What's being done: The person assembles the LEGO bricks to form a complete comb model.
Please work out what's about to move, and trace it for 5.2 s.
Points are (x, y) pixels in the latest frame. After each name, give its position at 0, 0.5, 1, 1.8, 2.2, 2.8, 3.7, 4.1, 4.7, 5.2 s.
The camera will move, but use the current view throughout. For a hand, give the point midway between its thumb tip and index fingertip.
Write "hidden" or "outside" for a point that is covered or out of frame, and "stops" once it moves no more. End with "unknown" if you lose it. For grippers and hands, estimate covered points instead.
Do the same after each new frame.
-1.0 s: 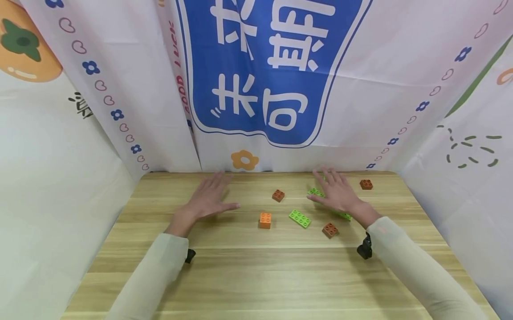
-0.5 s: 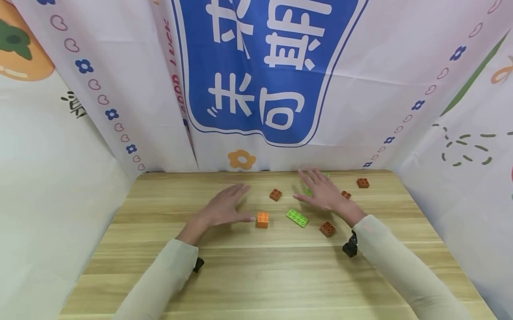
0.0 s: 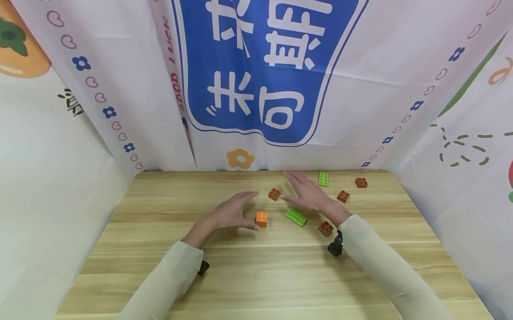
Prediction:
brown square LEGO brick: (274, 194) (274, 194) (274, 194) (274, 194) (275, 194) (274, 195) (267, 208) (265, 213) stops
left hand: (252, 210) (254, 213) (255, 218) stops
right hand: (276, 184) (270, 189) (268, 193) (268, 193) (268, 193) (268, 196) (262, 209) (261, 213) (258, 214) (256, 214)

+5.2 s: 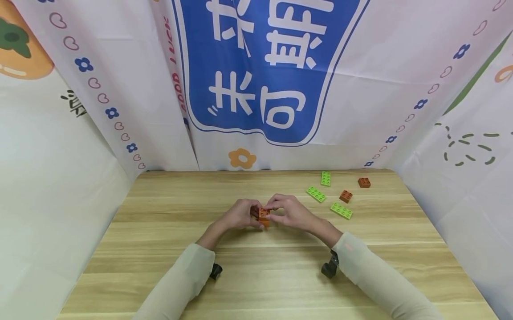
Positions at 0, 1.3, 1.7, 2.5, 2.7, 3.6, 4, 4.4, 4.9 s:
right hand: (258, 214) (257, 213) (258, 213) (275, 206) (280, 207) (287, 214) stops

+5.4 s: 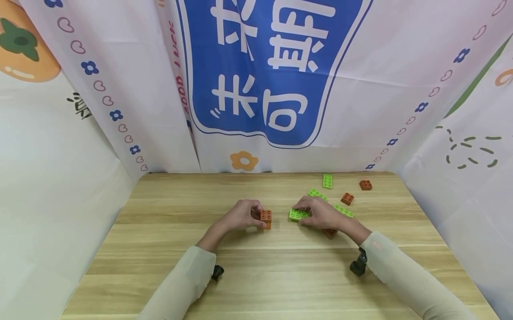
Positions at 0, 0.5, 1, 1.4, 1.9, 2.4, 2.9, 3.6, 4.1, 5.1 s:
lime green rectangular LEGO plate: (300, 216) (296, 212) (288, 209) (283, 210) (275, 212) stops
right hand: (288, 215) (284, 211) (277, 210) (273, 210) (264, 212) (261, 214) stops

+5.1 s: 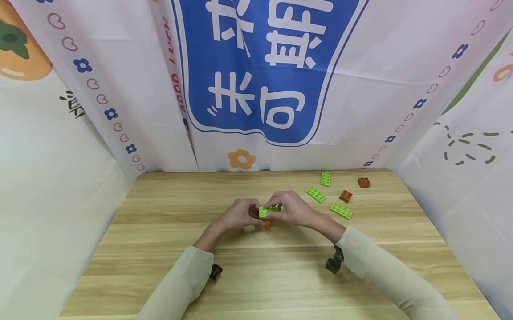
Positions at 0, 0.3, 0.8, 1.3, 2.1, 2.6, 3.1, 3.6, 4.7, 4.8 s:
brown square LEGO brick: (327, 230) (327, 230) (327, 230) (327, 230) (327, 230) (327, 230) (327, 230) (328, 229) (318, 224) (316, 223)
right hand: (257, 212) (262, 211) (279, 206) (300, 203) (319, 218) (326, 224) (321, 227) (319, 229) (309, 224) (308, 223)

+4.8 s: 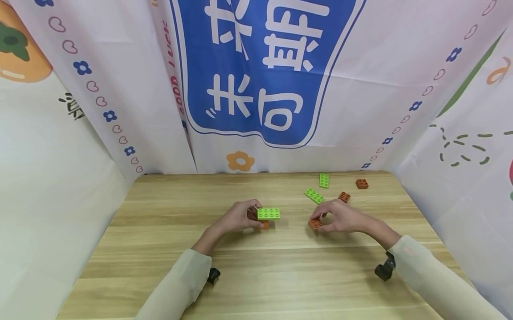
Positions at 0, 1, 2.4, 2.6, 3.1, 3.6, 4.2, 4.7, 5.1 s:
brown square LEGO brick: (314, 224) (297, 217) (272, 210) (270, 209) (266, 209) stops
right hand: (306, 225) (289, 219) (262, 211) (260, 210) (256, 211) stops

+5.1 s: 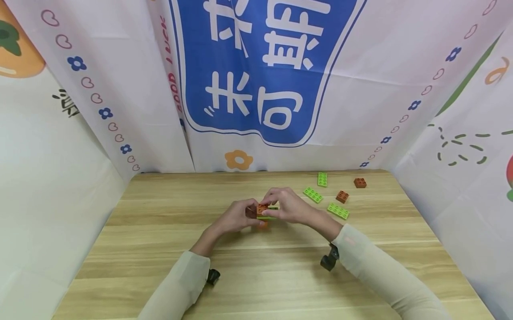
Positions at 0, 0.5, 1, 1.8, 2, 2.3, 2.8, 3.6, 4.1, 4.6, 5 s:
right hand: (253, 211) (253, 210) (253, 210) (264, 207) (272, 205) (281, 206) (295, 208) (309, 214) (317, 214) (323, 213) (324, 213)

